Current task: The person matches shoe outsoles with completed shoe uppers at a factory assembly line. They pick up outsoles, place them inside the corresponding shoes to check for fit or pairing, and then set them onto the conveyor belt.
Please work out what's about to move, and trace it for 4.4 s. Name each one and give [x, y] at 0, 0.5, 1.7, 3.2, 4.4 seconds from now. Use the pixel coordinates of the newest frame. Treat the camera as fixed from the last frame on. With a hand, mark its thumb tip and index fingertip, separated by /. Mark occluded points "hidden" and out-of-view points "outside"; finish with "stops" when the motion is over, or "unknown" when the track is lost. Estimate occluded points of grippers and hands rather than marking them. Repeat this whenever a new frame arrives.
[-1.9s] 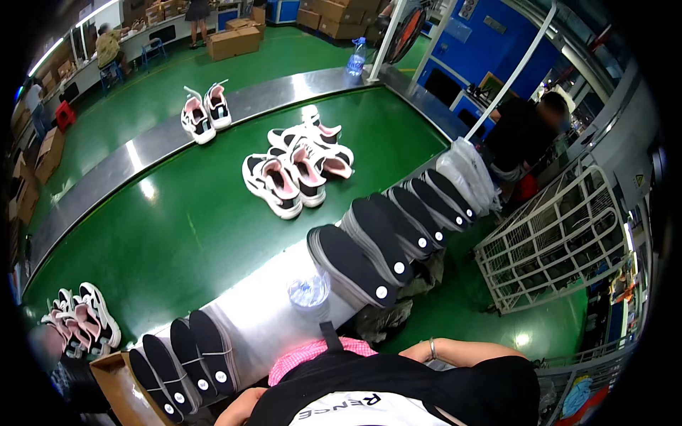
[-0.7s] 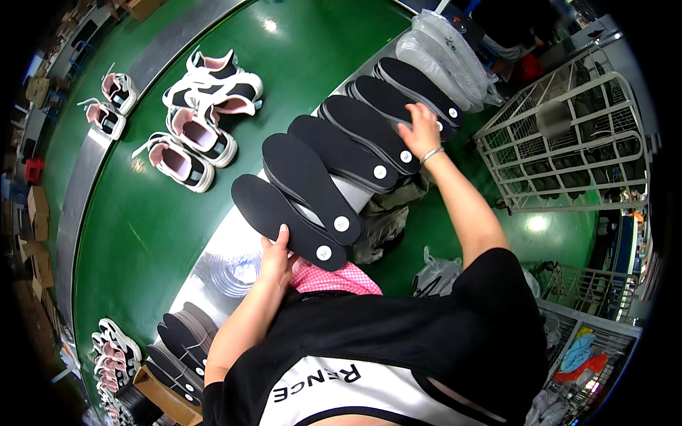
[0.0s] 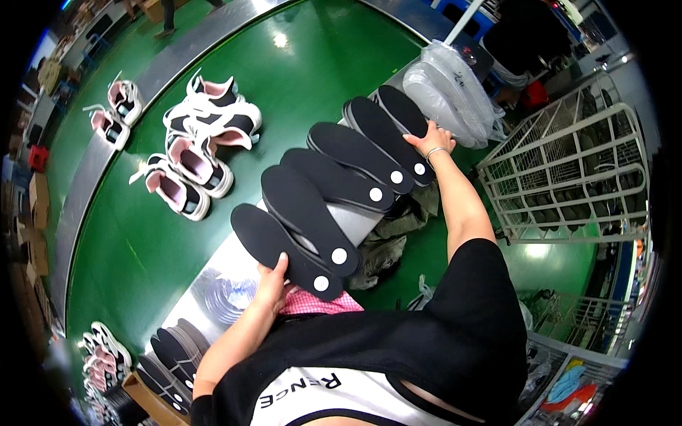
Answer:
thick stack of black insoles: [285, 250] [285, 246] [264, 263] stops
clear plastic container: [229, 296] [229, 296] [240, 294] [135, 392] [143, 383]
left hand: [285, 255]/[275, 252] [287, 242]/[265, 245] [258, 314]/[248, 306] [150, 402]/[149, 403] [307, 366]/[304, 363]
right hand: [407, 138]/[431, 123] [381, 132]/[388, 109] [347, 156]/[348, 137] [249, 290]/[242, 276] [222, 230]/[211, 219]

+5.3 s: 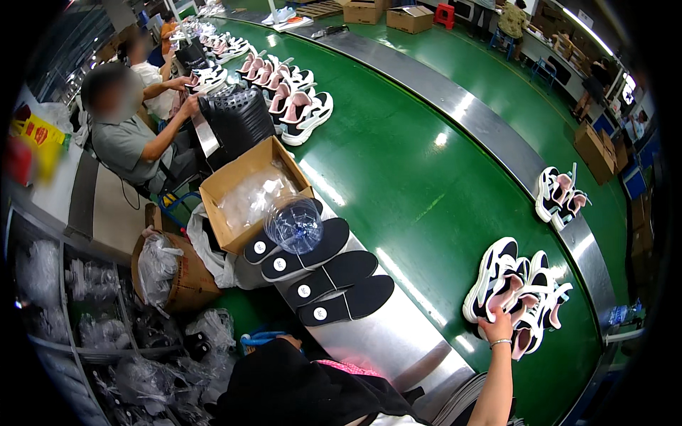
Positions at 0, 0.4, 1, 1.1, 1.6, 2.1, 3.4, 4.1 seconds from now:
black and white sneaker with pink lining: [490, 280] [470, 308] [434, 360] [435, 363] [436, 360] [434, 353] stops
black and white sneaker with pink lining: [525, 307] [497, 325] [455, 374] [457, 380] stops
single black insole: hidden hidden hidden [482, 407] [495, 406] [445, 366] outside [485, 408]
left hand: [297, 349]/[293, 344] [289, 349]/[288, 345] [432, 357]/[446, 338] [453, 362]/[459, 346] [464, 345]/[461, 345] [461, 351]/[455, 348] [437, 350]/[454, 346] [437, 358]/[452, 342]
right hand: [479, 322]/[493, 313] [459, 351]/[472, 339] [439, 409]/[458, 399] [466, 409]/[480, 407] [481, 413]/[491, 416] [428, 380]/[429, 381] outside outside

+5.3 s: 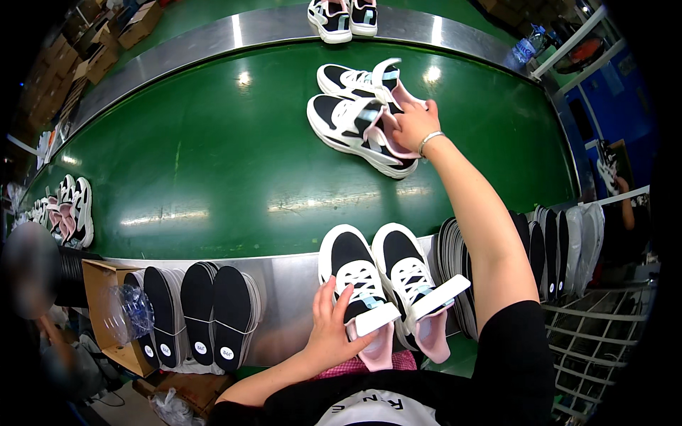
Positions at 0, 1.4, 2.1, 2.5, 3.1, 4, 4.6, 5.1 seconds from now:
thick stack of black insoles: [456, 272] [456, 272] [469, 272] [480, 275] [565, 275] [509, 307] [533, 265] [531, 272]
thick stack of black insoles: [512, 299] [512, 299] [500, 265] [510, 258] [496, 244] [535, 287] [549, 261] [561, 258]
black and white sneaker with pink lining: [356, 293] [373, 317] stops
black and white sneaker with pink lining: [360, 135] [482, 179] stops
black and white sneaker with pink lining: [368, 87] [505, 171] stops
left hand: [370, 333]/[349, 288] [405, 337]/[407, 322] [483, 308]/[458, 300] [499, 306]/[460, 299] [543, 333]/[518, 289] [488, 356]/[489, 311] [528, 286]/[513, 275] [516, 284]/[513, 282]
right hand: [397, 131]/[397, 121] [491, 327]/[494, 312] [506, 302]/[500, 295] [517, 293]/[509, 290] [542, 276]/[528, 264] [544, 316]/[538, 297] [556, 291]/[544, 282] [572, 297]/[561, 283]

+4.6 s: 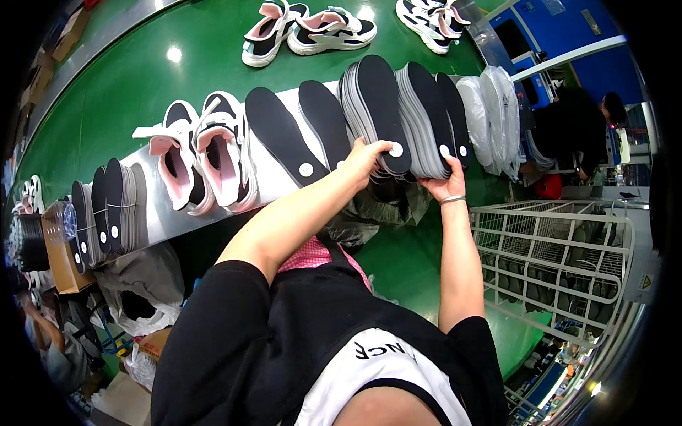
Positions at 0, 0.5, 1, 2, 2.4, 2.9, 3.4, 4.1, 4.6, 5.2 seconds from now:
thick stack of black insoles: [424, 119] [440, 114] [426, 117] [420, 118] [420, 118] [420, 118] [420, 118] [420, 118] hidden hidden
thin stack of black insoles: [283, 136] [283, 136] [283, 136] [282, 132] [276, 129] [299, 114] [376, 152] [387, 132] [370, 109] hidden
few black insoles: [325, 122] [325, 122] [325, 122] [326, 124] [428, 90] [424, 116] [424, 116] hidden hidden hidden
left hand: [390, 143]/[378, 140] [374, 143]/[372, 143] [402, 155]/[367, 148] [311, 147]/[264, 128] [295, 135]/[250, 120] [331, 148]/[282, 116] [389, 216]/[358, 165] [376, 99]/[371, 96] [351, 113]/[366, 97] [338, 266]/[335, 258]
right hand: [448, 155]/[433, 148] [477, 161]/[457, 147] [438, 154]/[432, 153] [340, 149]/[356, 133] [430, 130]/[437, 108] [384, 158]/[390, 135] [405, 173]/[381, 170] [521, 303]/[533, 280] outside [348, 283]/[346, 285]

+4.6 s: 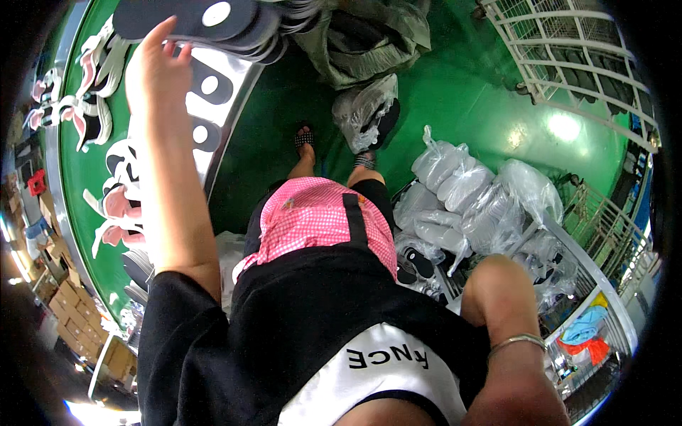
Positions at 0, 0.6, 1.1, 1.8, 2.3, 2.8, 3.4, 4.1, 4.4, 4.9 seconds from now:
small bundle of black insoles: hidden [379, 118] [366, 114] [367, 119] [353, 119] [338, 105] [357, 100] stops
small bundle of black insoles: hidden [393, 122] [390, 118] [390, 126] [379, 123] [358, 118] [372, 113] stops
large clear plastic bag of insoles: [469, 197] [469, 197] [469, 197] [469, 197] [469, 197] [469, 197] [469, 197] [476, 217] [465, 212] [463, 211]
left hand: [178, 45]/[172, 21] [375, 148]/[368, 141] [367, 126]/[356, 121] [367, 119]/[365, 124] [351, 126]/[337, 114] [335, 116]/[328, 99] [371, 118]/[368, 112] [484, 224]/[494, 212] [478, 212]/[478, 202] [461, 183]/[467, 175]

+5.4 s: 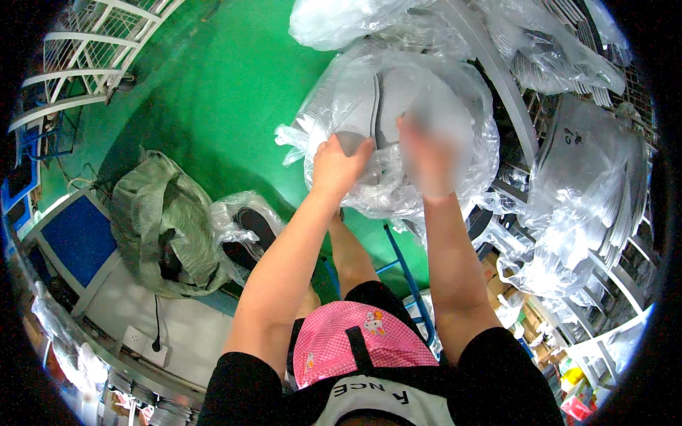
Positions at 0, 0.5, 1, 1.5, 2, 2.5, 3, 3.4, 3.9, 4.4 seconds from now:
stack of gray-backed black insoles: [410, 119] [447, 147] [482, 188] [448, 205] [440, 238] [346, 369] outside outside outside outside
uneven stack of black insoles: [355, 117] [369, 136] [373, 128] [352, 144] [233, 113] [300, 411] outside outside outside outside
left hand: [366, 146]/[337, 139] [366, 142]/[328, 125] [370, 142]/[328, 105] [354, 132]/[327, 114] [201, 143]/[213, 127] outside/[282, 397] outside outside outside outside
right hand: [394, 134]/[432, 125] [450, 178]/[453, 150] [498, 155]/[449, 156] [468, 176]/[443, 180] [433, 244]/[436, 191] [332, 393]/[314, 354] outside outside outside outside/[212, 424]

